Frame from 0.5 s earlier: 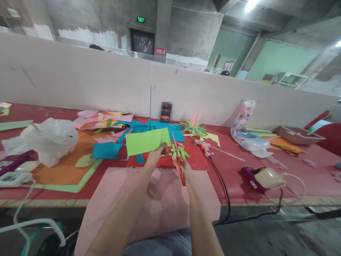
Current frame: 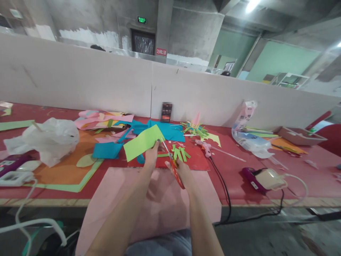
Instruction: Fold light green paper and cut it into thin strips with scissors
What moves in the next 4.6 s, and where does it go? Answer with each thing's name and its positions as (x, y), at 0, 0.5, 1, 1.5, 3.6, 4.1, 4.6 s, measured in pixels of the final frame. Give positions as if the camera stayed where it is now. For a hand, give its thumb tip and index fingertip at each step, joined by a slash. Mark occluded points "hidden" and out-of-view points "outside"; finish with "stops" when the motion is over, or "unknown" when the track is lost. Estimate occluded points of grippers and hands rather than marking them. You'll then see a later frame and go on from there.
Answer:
light green paper sheet: (144, 143) (146, 145) (142, 143) (144, 143) (149, 142) (152, 142) (153, 143)
left hand: (159, 140)/(162, 145) (163, 142)/(165, 152) (161, 141)/(164, 149) (163, 141)/(165, 150) (165, 143)/(167, 152) (169, 146)/(169, 154) (170, 147)/(170, 155)

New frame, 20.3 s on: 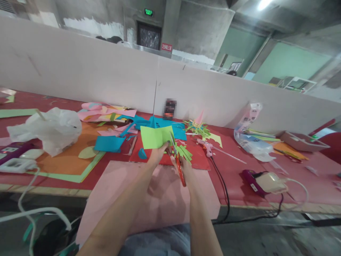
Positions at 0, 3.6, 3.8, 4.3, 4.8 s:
light green paper sheet: (157, 137) (159, 130) (156, 129) (161, 129) (162, 130)
left hand: (171, 142)/(170, 148) (171, 137)/(171, 141) (169, 135)/(170, 137) (173, 137)/(174, 141) (173, 136)/(175, 141)

